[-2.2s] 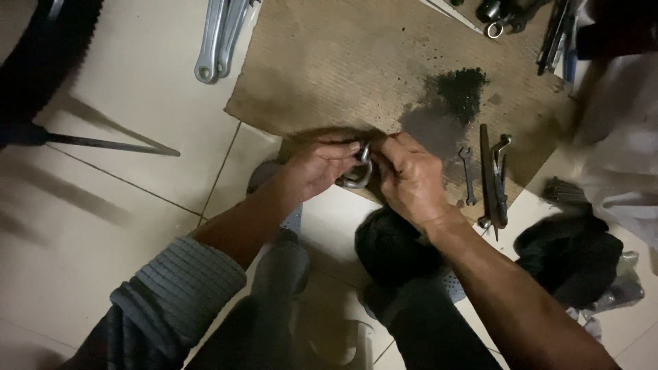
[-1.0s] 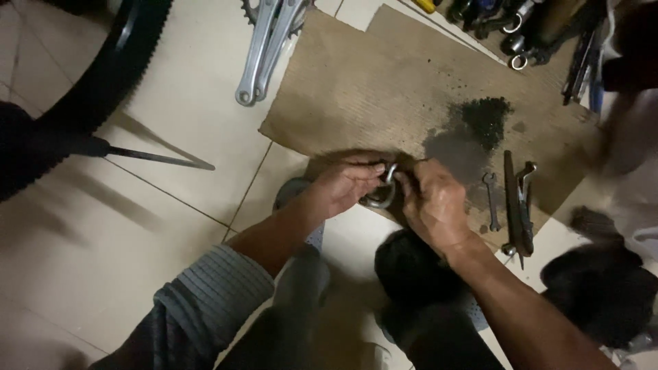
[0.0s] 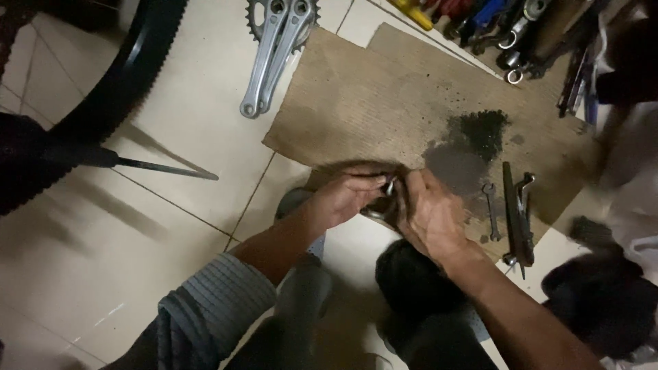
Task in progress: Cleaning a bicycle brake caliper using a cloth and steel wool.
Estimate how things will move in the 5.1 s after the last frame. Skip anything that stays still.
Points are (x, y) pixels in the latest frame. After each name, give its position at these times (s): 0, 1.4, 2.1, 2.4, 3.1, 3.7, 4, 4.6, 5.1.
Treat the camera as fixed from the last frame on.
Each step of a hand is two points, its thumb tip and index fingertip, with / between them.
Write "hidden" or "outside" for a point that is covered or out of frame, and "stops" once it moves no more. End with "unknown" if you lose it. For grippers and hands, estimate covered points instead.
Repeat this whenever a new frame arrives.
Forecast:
silver bicycle brake caliper: (382, 199) (387, 196) (386, 197) (389, 198) (393, 199) (395, 200) (398, 200) (390, 198) (387, 198)
small open-end wrench: hidden hidden hidden hidden hidden hidden (477, 249) (429, 200) (425, 187)
left hand: (397, 177)/(400, 168) (400, 176)/(397, 172) (396, 174)/(394, 178) (393, 172)/(404, 171) (397, 172)/(404, 176) (401, 181)/(415, 178) (398, 188)/(416, 179) (394, 168)/(400, 176) (393, 173)/(399, 174)
right hand: (393, 186)/(412, 193) (395, 183)/(410, 186) (402, 190)/(417, 197) (493, 186)/(499, 187) (492, 216)/(507, 211) (463, 278)/(474, 248) (507, 285)/(510, 283) (439, 205)/(429, 198) (433, 185)/(427, 180)

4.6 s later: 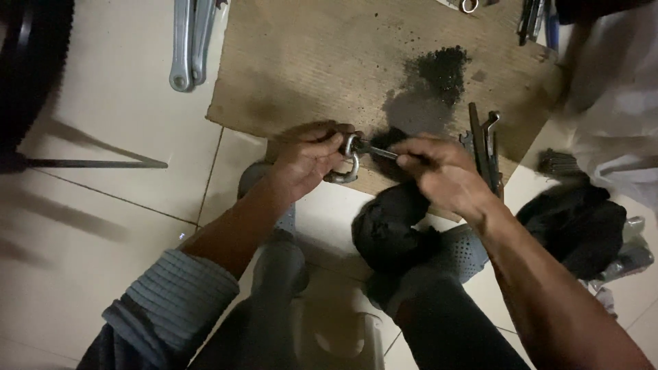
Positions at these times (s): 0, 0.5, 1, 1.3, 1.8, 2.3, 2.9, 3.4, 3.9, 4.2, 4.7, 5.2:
silver bicycle brake caliper: (347, 159) (345, 160) (347, 160) (347, 158) (349, 157) (351, 153) (338, 157) (352, 174) (362, 162) (370, 161) (369, 151) (371, 145)
small open-end wrench: (391, 155) (385, 142) (385, 141) (383, 142) (366, 167) (361, 168) (395, 155) (394, 161) (394, 158) (399, 162) (406, 162) (407, 162)
left hand: (347, 126)/(354, 134) (347, 131)/(354, 132) (345, 131)/(352, 132) (345, 131)/(352, 131) (347, 129)/(349, 129) (356, 129)/(362, 136) (348, 114)/(350, 149) (368, 157)/(362, 168) (366, 143)/(378, 144) (374, 150)/(389, 138) (372, 133)/(376, 116) (369, 145)/(387, 124)
right hand: (401, 159)/(391, 153) (393, 139)/(386, 134) (388, 135)/(379, 133) (387, 138)/(378, 135) (352, 158)/(365, 157) (357, 179)/(355, 180) (399, 157)/(385, 155) (398, 164)/(387, 154) (396, 166)/(399, 135) (406, 168)/(410, 134) (411, 172)/(408, 151) (405, 167)/(405, 146)

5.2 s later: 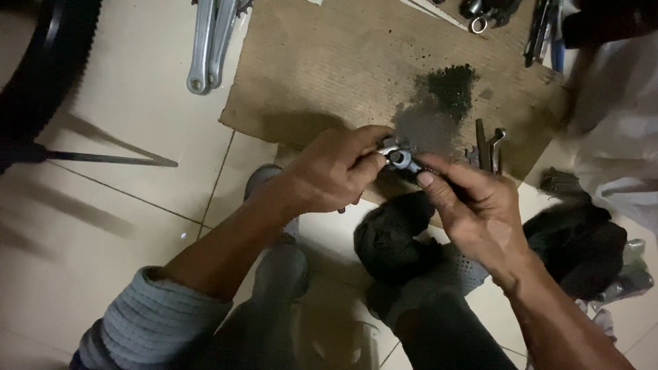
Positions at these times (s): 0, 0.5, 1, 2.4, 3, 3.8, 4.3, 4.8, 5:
silver bicycle brake caliper: (382, 154) (382, 149) (381, 142) (371, 145) (370, 142) (366, 130) (446, 329) hidden hidden
small open-end wrench: (417, 172) (413, 165) (403, 167) (404, 178) (407, 173) (372, 194) (387, 212) stops
left hand: (380, 154)/(399, 134) (397, 165)/(395, 117) (389, 163)/(391, 117) (384, 185)/(406, 140) (397, 176)/(397, 135) (388, 150)/(378, 96) unknown
right hand: (415, 177)/(416, 157) (414, 167)/(417, 132) (402, 176)/(404, 151) (408, 183)/(400, 188) (403, 175)/(401, 182) (376, 208)/(373, 195) outside/(583, 201) unknown

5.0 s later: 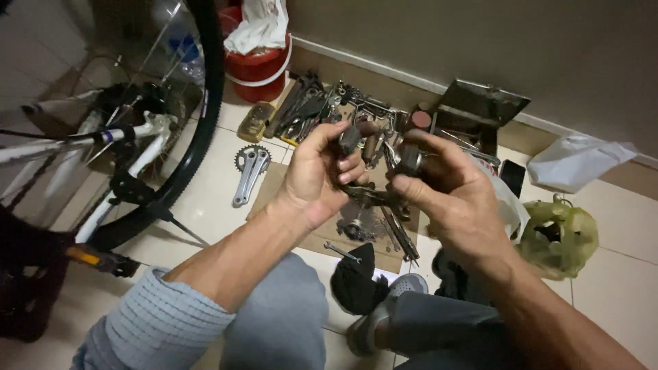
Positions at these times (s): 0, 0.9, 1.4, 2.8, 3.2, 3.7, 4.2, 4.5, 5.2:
silver bicycle brake caliper: (375, 183) (419, 178) (430, 219) (410, 152) (410, 148) (404, 145) (411, 136) (407, 129) (386, 155)
left hand: (342, 122)/(368, 129) (375, 158)/(379, 128) (380, 266)/(402, 161) (397, 200)/(369, 133) (397, 198)/(366, 136) (393, 194)/(361, 140) (374, 171)/(380, 161) (351, 148)/(406, 158) (313, 124)/(419, 156)
right hand: (397, 187)/(405, 140) (453, 154)/(459, 130) (427, 191)/(422, 172) (481, 158)/(431, 130) (481, 153)/(432, 129) (429, 191)/(413, 147) (432, 157)/(431, 113) (446, 151)/(446, 127) (425, 161)/(425, 141)

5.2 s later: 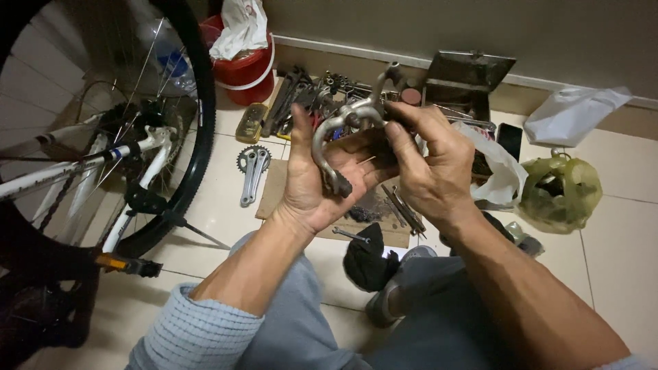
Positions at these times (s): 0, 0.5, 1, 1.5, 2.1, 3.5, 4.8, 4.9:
silver bicycle brake caliper: (355, 123) (355, 134) (372, 151) (375, 155) (375, 155) (371, 151) (374, 145) (374, 145)
left hand: (283, 105)/(385, 120) (295, 106)/(387, 138) (382, 208)/(378, 138) (398, 200)/(366, 136) (381, 185)/(349, 131) (378, 173)/(340, 131) (376, 186)/(342, 113) (384, 184)/(347, 109)
right hand: (392, 124)/(387, 105) (388, 131)/(383, 110) (394, 128)/(387, 114) (390, 130)/(383, 110) (386, 189)/(373, 119) (375, 184)/(368, 112) (381, 172)/(370, 110) (386, 171)/(375, 111)

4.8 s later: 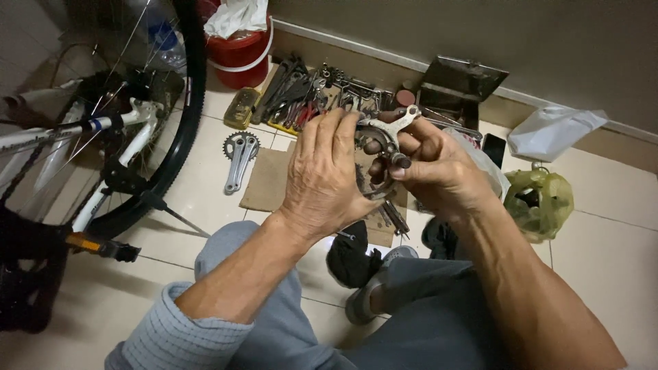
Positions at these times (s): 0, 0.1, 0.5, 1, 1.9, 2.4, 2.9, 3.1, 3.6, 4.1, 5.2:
silver bicycle brake caliper: (382, 147) (383, 147) (380, 150) (380, 152) (311, 182) (302, 211) stops
grey steel wool wad: hidden hidden hidden hidden (349, 192) (332, 184) (295, 159) (289, 168) (285, 168) (283, 162) (285, 158)
left hand: (378, 189)/(354, 111) (386, 188)/(361, 107) (382, 194)/(364, 111) (384, 187)/(364, 116) (318, 211)/(302, 163) (308, 233)/(296, 194) (304, 228)/(289, 196) stops
right hand: (388, 176)/(380, 110) (393, 175)/(385, 112) (388, 175)/(386, 121) (382, 175)/(382, 131) (394, 238)/(393, 232) (347, 220)/(347, 206) (321, 198)/(323, 182) (317, 210)/(312, 187) (306, 196)/(308, 192) (306, 187)/(305, 184) (308, 179)/(308, 176)

